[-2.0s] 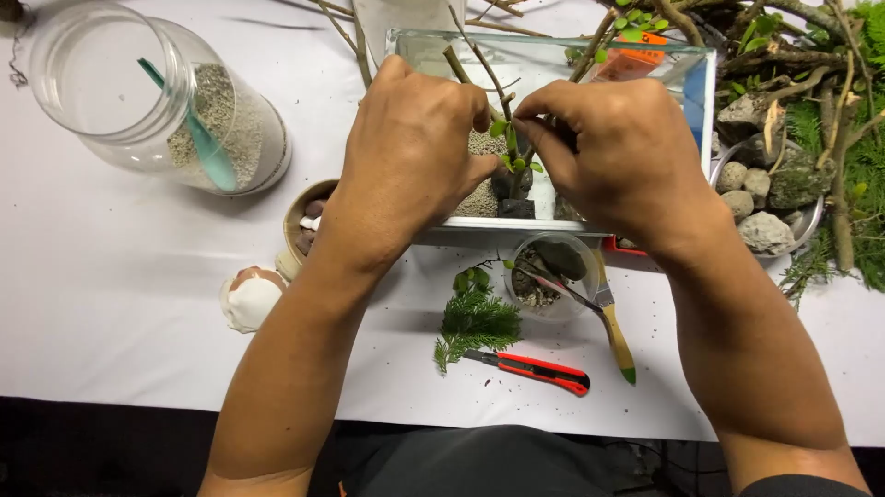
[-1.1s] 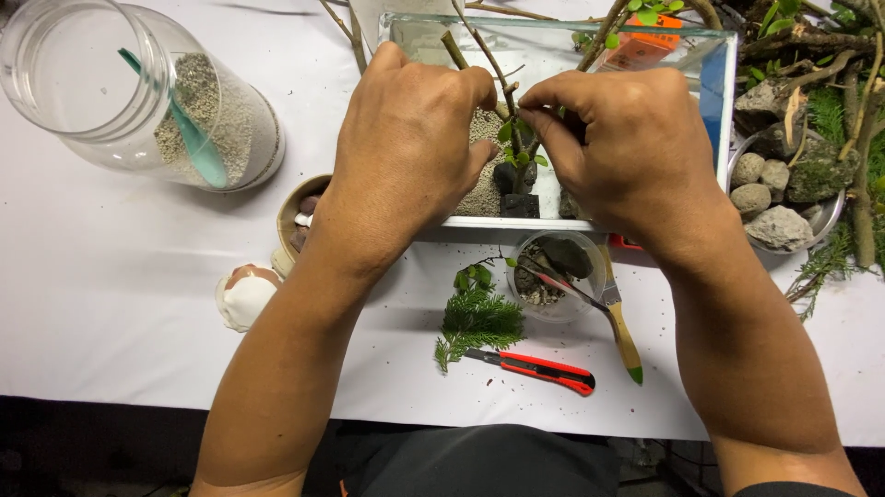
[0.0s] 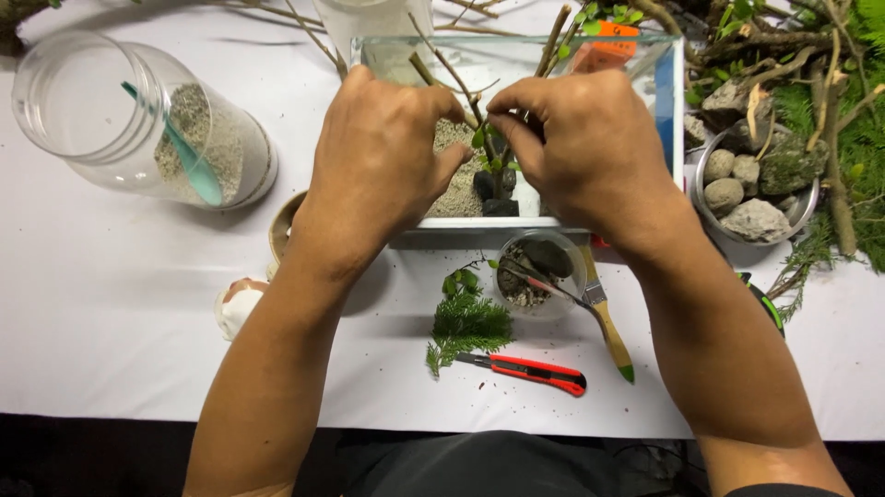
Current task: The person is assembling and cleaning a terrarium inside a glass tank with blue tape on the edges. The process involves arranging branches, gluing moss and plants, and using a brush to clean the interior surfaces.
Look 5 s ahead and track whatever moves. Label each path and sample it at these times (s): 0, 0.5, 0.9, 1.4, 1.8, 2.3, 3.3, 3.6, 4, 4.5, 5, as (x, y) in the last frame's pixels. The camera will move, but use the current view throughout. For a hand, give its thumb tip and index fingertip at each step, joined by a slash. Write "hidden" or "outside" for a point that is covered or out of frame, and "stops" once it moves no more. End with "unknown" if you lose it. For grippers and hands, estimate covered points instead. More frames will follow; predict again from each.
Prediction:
wooden paintbrush with green tip: (603, 316) (603, 316) (603, 316) (603, 316) (603, 316) (603, 316) (603, 316) (603, 316) (595, 292) (600, 282) (609, 299)
small sprig with round green leaves: (484, 139) (481, 149) (482, 147) (554, 249) (536, 295) (519, 298) stops
thin bare twig: hidden hidden hidden hidden hidden hidden (542, 318) (511, 280) (529, 276) (559, 148) (541, 140)
left hand: (476, 149)/(459, 117) (467, 156)/(457, 110) (462, 140)/(442, 117) (431, 151)/(418, 188) (435, 308)/(425, 327) (426, 309)/(421, 325) (491, 324)/(485, 316) (452, 304)/(450, 307) (453, 282)/(446, 278) (505, 108)/(479, 143) (497, 129)/(470, 164)
right hand: (497, 118)/(488, 110) (496, 119)/(490, 108) (496, 117)/(495, 106) (584, 213)/(586, 219) (565, 296)/(572, 287) (744, 140)/(780, 132) (586, 327)/(603, 310) (593, 324)/(617, 297) (597, 308)/(610, 283) (589, 290)/(610, 274) (595, 282)/(619, 310)

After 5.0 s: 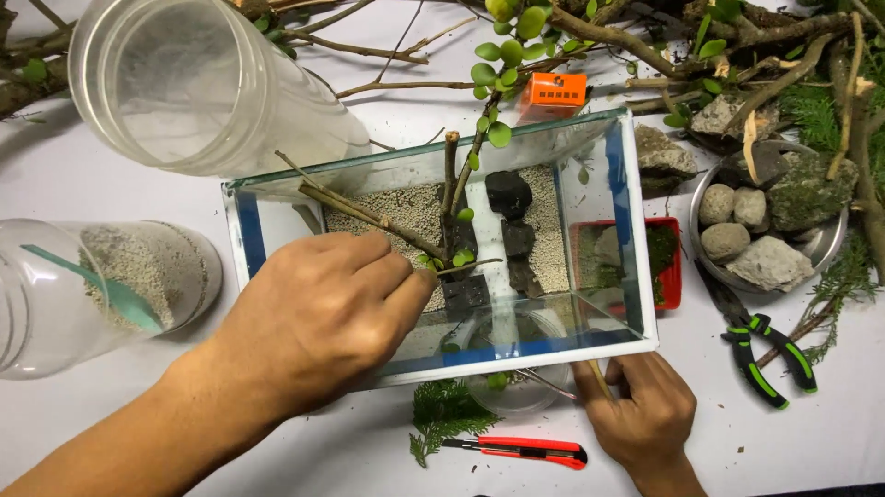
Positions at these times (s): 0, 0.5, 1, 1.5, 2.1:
left hand: (410, 266)/(384, 311) (415, 284)/(386, 318) (403, 297)/(382, 323) (392, 299)/(383, 318) (400, 301)/(389, 317)
right hand: (579, 355)/(609, 385) (574, 357)/(599, 334) stops

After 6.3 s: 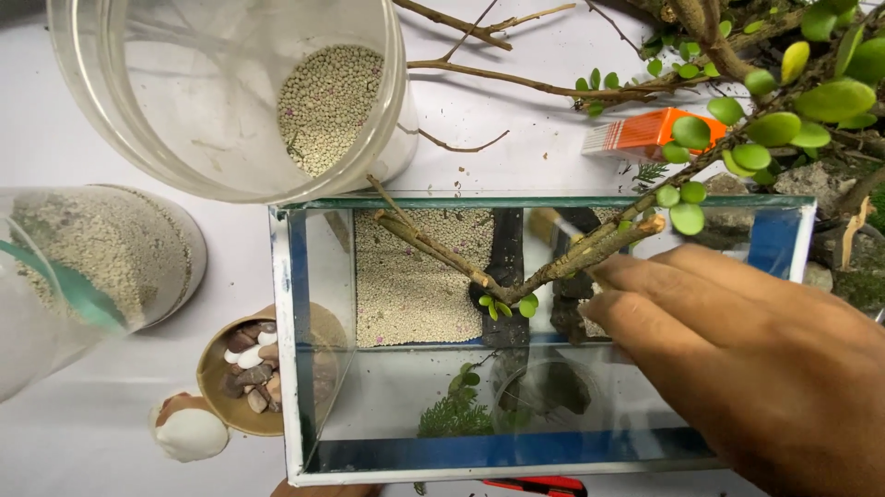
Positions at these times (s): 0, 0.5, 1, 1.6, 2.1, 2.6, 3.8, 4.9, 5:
red utility knife: (532, 485) (532, 485) (532, 485) (496, 477) outside outside outside hidden hidden
wooden paintbrush with green tip: (574, 248) (614, 272) (682, 442) (653, 412) stops
thin bare twig: hidden hidden hidden outside (480, 457) outside outside outside outside
right hand: (627, 342)/(603, 320) (706, 384)/(700, 318) (705, 465)/(711, 459) outside/(504, 481) outside/(516, 496) outside/(503, 481) outside/(487, 489) outside outside

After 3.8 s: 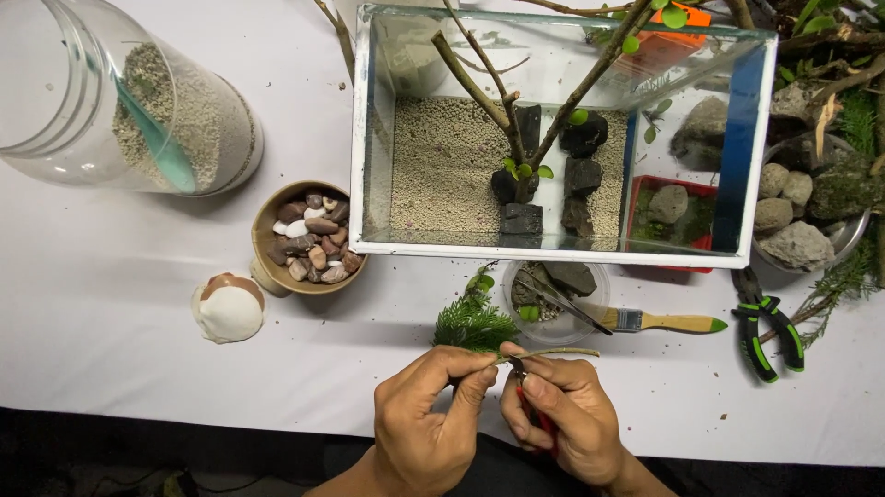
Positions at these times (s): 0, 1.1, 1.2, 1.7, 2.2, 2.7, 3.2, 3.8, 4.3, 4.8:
red utility knife: (536, 403) hidden hidden (510, 388) (535, 408) (500, 360) (501, 345) hidden hidden hidden
thin bare twig: (539, 353) (476, 368) (472, 369) (518, 364) (533, 354) (509, 339) (506, 332) (505, 321) stops
left hand: (484, 367)/(489, 360) (490, 425)/(441, 472) (490, 422)/(452, 465) (473, 379)/(472, 391) (484, 375)/(488, 390) (464, 351)/(475, 350) (466, 345)/(470, 348) (468, 338)/(474, 339) stops
right hand: (530, 383)/(500, 346) (486, 389)/(480, 365) (487, 389)/(477, 364) (516, 389)/(482, 362) (530, 382)/(495, 354) (505, 362)/(478, 334) (503, 350)/(475, 333) (491, 342)/(478, 372) stops

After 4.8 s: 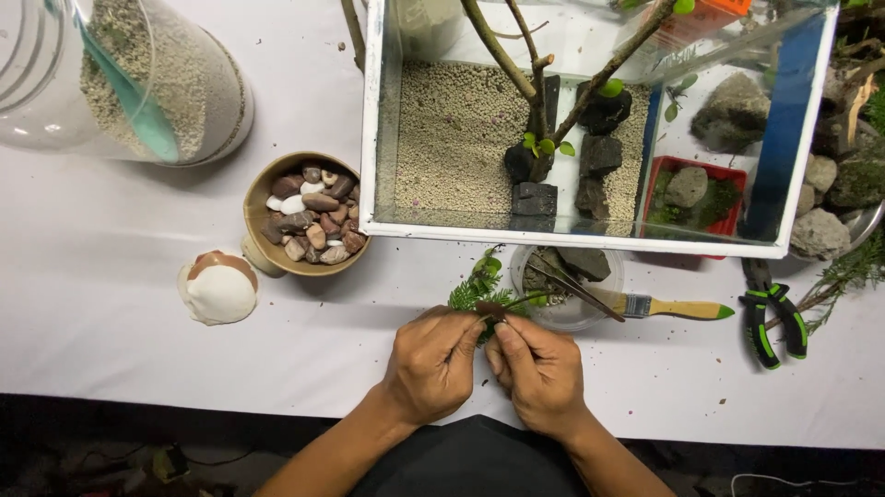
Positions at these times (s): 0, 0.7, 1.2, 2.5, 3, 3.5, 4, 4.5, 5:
thin bare twig: (512, 305) (516, 307) (514, 307) (551, 363) (548, 370) (517, 398) (515, 393) (510, 385) (508, 389)
left hand: (476, 323)/(481, 329) (475, 321)/(480, 327) (473, 321)/(479, 327) (507, 378)/(516, 367) (472, 325)/(465, 308) (519, 419)/(500, 440) (512, 414)/(510, 452) (508, 411)/(493, 458) (505, 407)/(488, 456)
right hand: (501, 326)/(490, 358) (498, 331)/(480, 348) (496, 330)/(483, 358) (535, 386)/(502, 373) (529, 360)/(534, 328) (548, 350)/(555, 334) (538, 404)/(535, 349) (531, 390)/(525, 351) (528, 392)/(519, 349)

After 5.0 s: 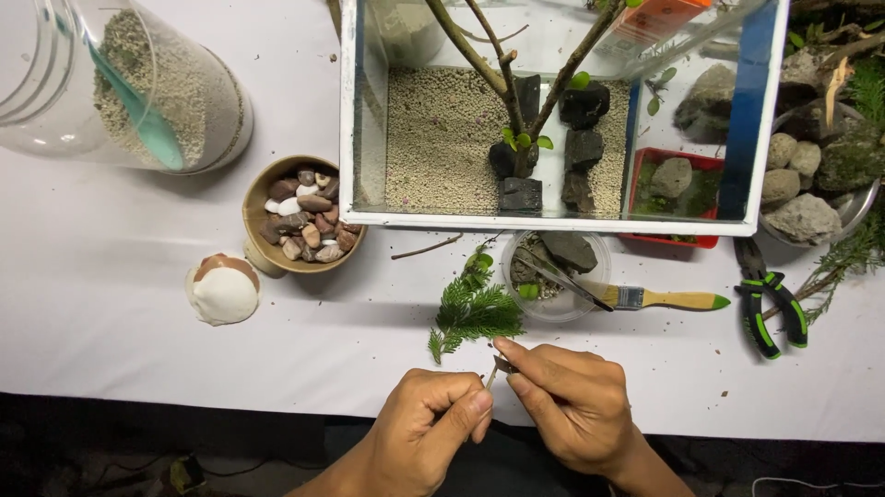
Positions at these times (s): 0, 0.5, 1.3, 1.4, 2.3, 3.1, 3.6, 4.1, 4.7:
red utility knife: (509, 367) (525, 343) (517, 363) (517, 363) (536, 349) stops
thin bare twig: (492, 376) (490, 372) (491, 371) (493, 370) (477, 341) (506, 348) (549, 343) (584, 188) (529, 178)
left hand: (489, 392)/(473, 442) (483, 394)/(465, 440) (486, 386)/(455, 421) (486, 386)/(454, 420) (490, 356)/(477, 365) (516, 354)/(514, 347) (532, 342)/(514, 340) (584, 186)/(540, 198) (457, 192)/(442, 212)
right hand: (514, 380)/(503, 338) (530, 356)/(521, 325) (522, 371)/(500, 336) (522, 372)/(500, 339) (502, 360)/(481, 337) (520, 365)/(553, 363) (589, 356)/(596, 349) (595, 204)/(588, 188) (563, 184)/(565, 193)

